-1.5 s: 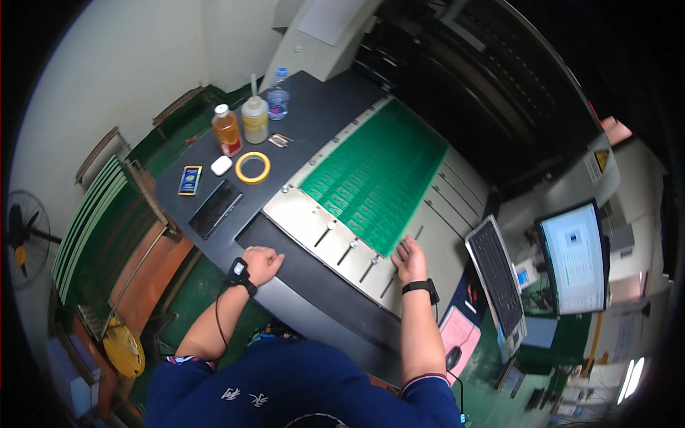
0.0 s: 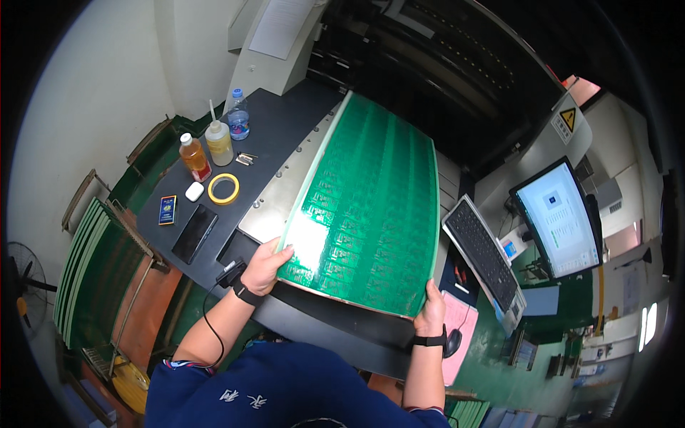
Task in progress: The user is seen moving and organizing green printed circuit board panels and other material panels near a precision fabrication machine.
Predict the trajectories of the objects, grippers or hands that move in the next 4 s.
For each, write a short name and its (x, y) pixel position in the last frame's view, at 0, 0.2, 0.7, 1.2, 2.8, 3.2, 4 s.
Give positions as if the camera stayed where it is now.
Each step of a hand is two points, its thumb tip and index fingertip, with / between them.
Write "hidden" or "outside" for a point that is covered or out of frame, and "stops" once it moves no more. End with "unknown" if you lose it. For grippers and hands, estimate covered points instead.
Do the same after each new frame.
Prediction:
green circuit board panel: (369, 209) (355, 203) (341, 172) (342, 174) (350, 181) (350, 181) hidden
left hand: (291, 245)/(302, 239) (256, 241)/(260, 230) (256, 267)/(254, 267) (259, 266)/(254, 269) outside outside outside
right hand: (433, 280)/(421, 274) (417, 256)/(406, 255) (361, 251)/(371, 240) (372, 245)/(377, 234) (379, 331)/(387, 321) (329, 364)/(327, 360) (181, 405)/(186, 404)

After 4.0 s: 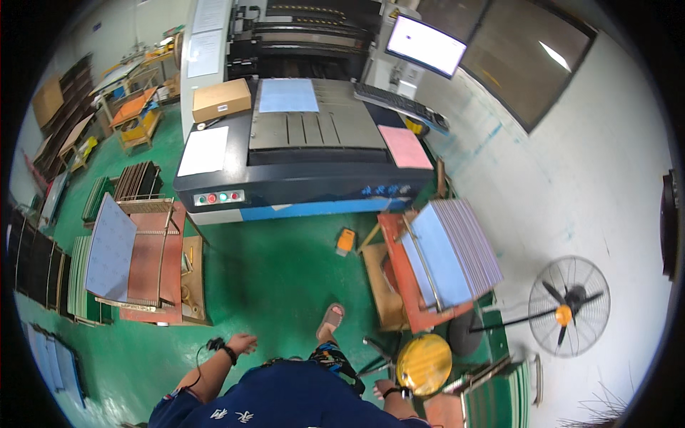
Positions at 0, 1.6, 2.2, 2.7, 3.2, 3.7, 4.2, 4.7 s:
light blue panel: (288, 95) (268, 81) (286, 73) (295, 87) (274, 94) stops
left hand: (254, 338)/(255, 341) (268, 143)/(267, 144) (262, 122)/(258, 124) (267, 118)/(267, 125) (270, 151)/(268, 145) stops
right hand: (375, 383)/(371, 388) (315, 114)/(315, 117) (344, 79)/(336, 83) (341, 125)/(341, 129) (316, 116)/(315, 121) (309, 125)/(314, 124) (314, 131)/(316, 126) (334, 173)/(333, 167)

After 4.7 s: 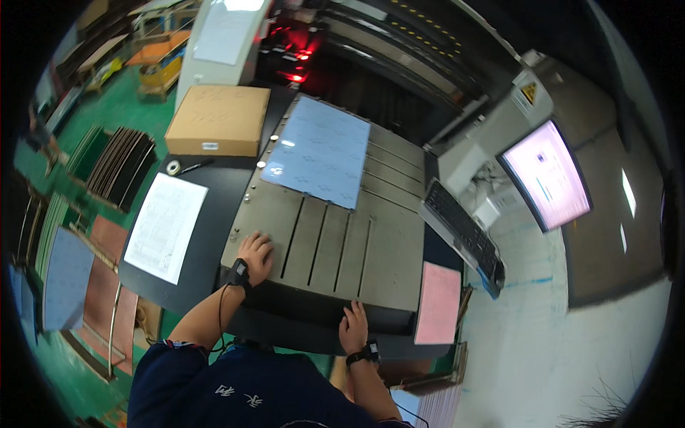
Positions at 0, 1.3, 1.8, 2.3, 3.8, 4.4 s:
left hand: (269, 256)/(270, 246) (318, 403)/(316, 398) outside outside outside outside
right hand: (344, 319)/(346, 308) (178, 401)/(177, 401) outside outside outside outside

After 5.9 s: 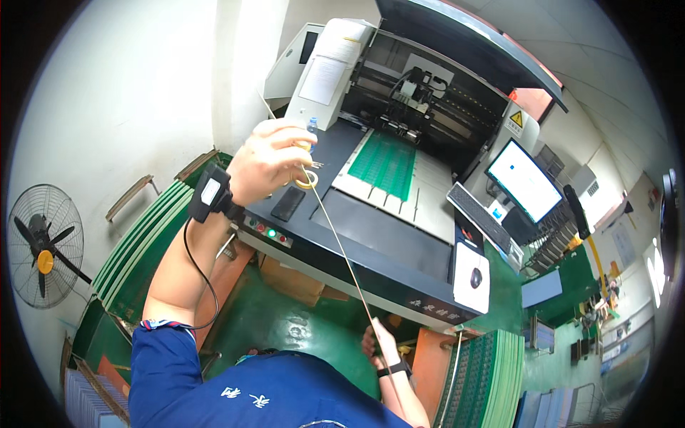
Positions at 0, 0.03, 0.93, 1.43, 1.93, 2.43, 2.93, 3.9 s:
green circuit board panel: (340, 246) (336, 246) (356, 225) (382, 216) (358, 235) (325, 324) (343, 315) (422, 233)
left hand: (282, 174)/(290, 163) (284, 166)/(294, 155) (278, 258)/(285, 255) (275, 269)/(288, 266) (291, 212)/(303, 226) (290, 291)/(275, 287) (290, 275)/(276, 274) (339, 233)/(357, 245)
right hand: (371, 321)/(358, 323) (378, 316)/(364, 318) (403, 307)/(393, 306) (413, 330)/(414, 326) (378, 344)/(376, 350) (415, 352)/(405, 358) (433, 344)/(426, 350) (431, 318)/(425, 312)

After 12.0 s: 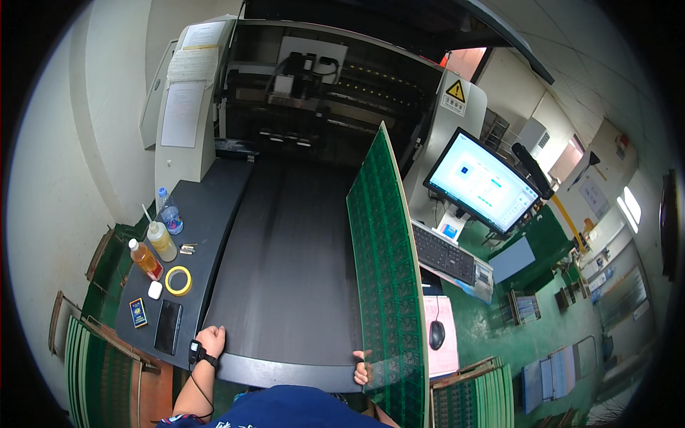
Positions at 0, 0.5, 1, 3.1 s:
green circuit board panel: hidden (290, 166) (290, 166) (191, 248)
left hand: (222, 328)/(217, 340) (221, 330)/(216, 341) (228, 311)/(223, 320) (204, 326)/(219, 339)

